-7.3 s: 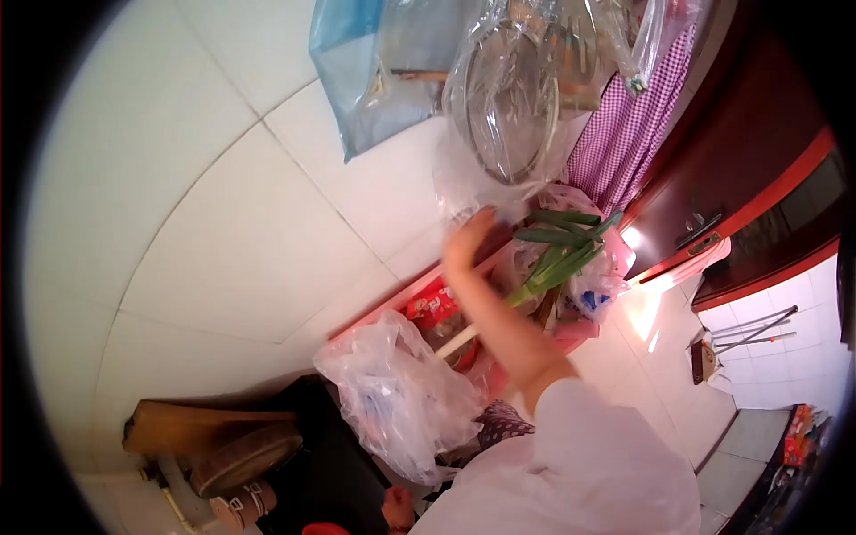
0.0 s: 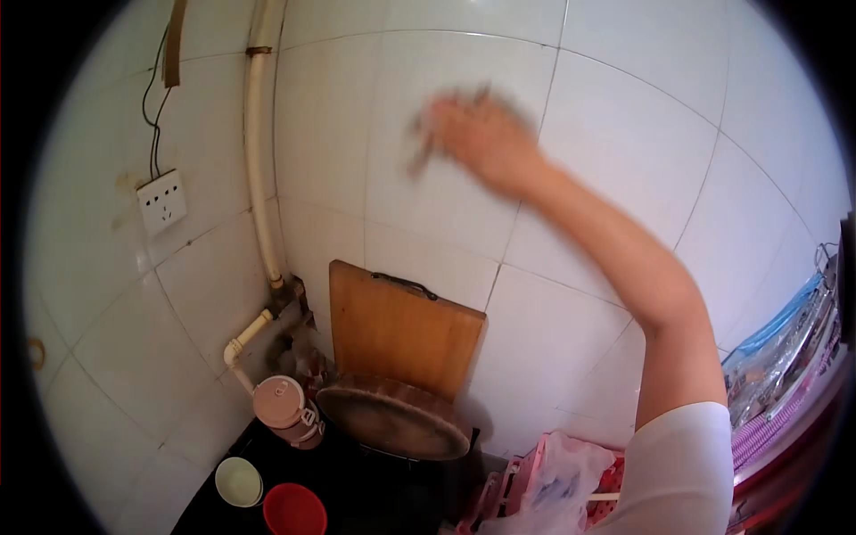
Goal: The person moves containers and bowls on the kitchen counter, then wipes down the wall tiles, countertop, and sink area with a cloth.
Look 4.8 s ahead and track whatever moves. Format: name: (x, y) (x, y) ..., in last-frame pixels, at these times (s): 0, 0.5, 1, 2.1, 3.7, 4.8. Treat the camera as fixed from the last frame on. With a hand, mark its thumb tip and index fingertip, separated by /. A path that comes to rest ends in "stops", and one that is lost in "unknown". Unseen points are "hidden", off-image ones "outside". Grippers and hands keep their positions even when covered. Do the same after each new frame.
gray cleaning cloth: hidden (602, 23) hidden (486, 196) (410, 205) hidden

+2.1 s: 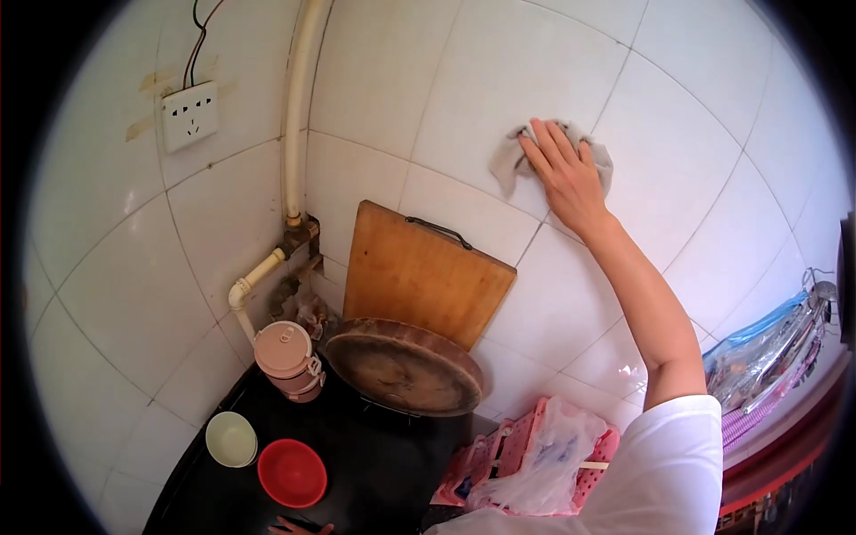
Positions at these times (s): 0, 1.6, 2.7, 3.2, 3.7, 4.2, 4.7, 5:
gray cleaning cloth: (548, 158) (466, 153) hidden hidden (392, 13) (439, 77) (336, 174) (341, 118)
right hand: (555, 163)/(530, 137) (462, 170)/(437, 157) unknown

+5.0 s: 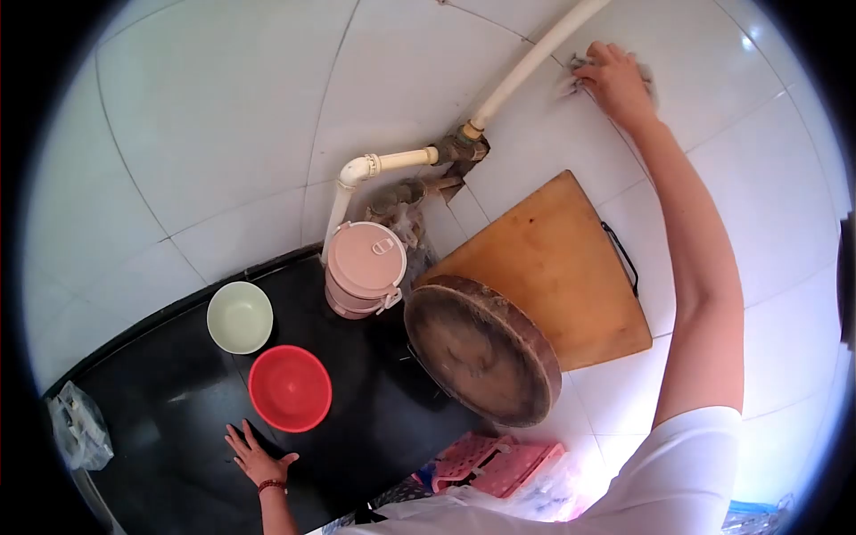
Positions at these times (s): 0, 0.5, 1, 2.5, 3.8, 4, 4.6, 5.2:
gray cleaning cloth: (605, 75) (543, 96) (545, 100) (518, 129) (522, 146) (519, 126) (512, 174) (534, 167)
right hand: (579, 85)/(573, 73) (534, 117)/(521, 113) (539, 124)/(527, 121) (514, 141)/(506, 129) (513, 149)/(508, 140) (511, 136)/(503, 125) (508, 177)/(506, 175) (544, 165)/(524, 166)

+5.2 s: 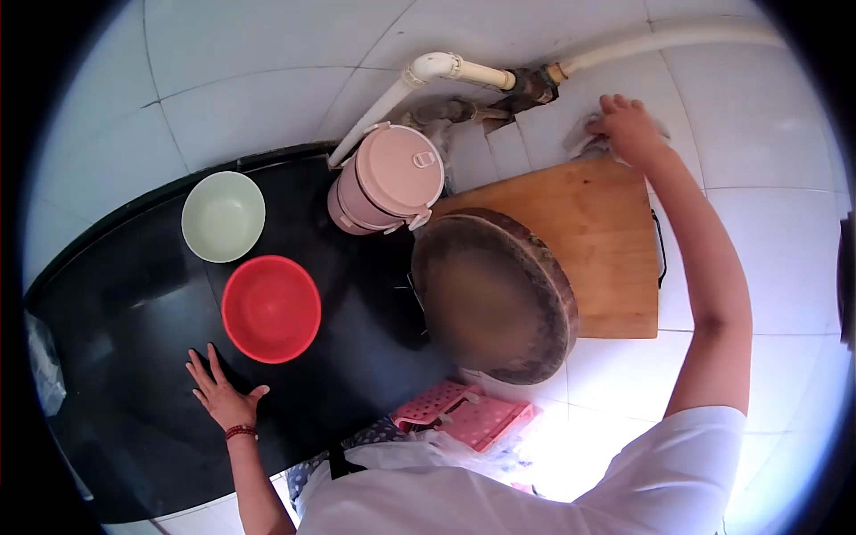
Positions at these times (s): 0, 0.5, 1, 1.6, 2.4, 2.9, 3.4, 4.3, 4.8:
gray cleaning cloth: (605, 134) (629, 111) (519, 138) (556, 131) (510, 142) (492, 139) (522, 136) (482, 130) (592, 123)
right hand: (615, 136)/(594, 128) (623, 122)/(604, 108) (529, 147)/(516, 146) (553, 150)/(542, 152) (516, 151)/(508, 151) (493, 155)/(486, 153) (516, 160)/(510, 159) (469, 151)/(465, 143) (602, 136)/(575, 134)

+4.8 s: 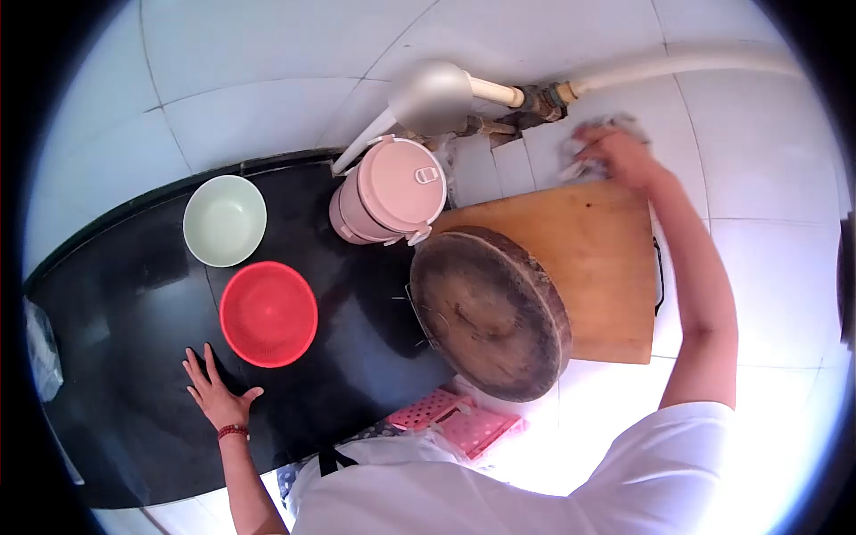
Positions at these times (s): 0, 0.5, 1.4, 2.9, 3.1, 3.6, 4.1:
gray cleaning cloth: (599, 144) (639, 128) (624, 132) (599, 118) (730, 99) (664, 98) (574, 160)
right hand: (608, 158)/(581, 155) (604, 145)/(613, 131) (591, 140)/(599, 123) (614, 126)/(611, 118) (705, 90)/(704, 82) (648, 111)/(637, 100) (575, 129)/(574, 133)

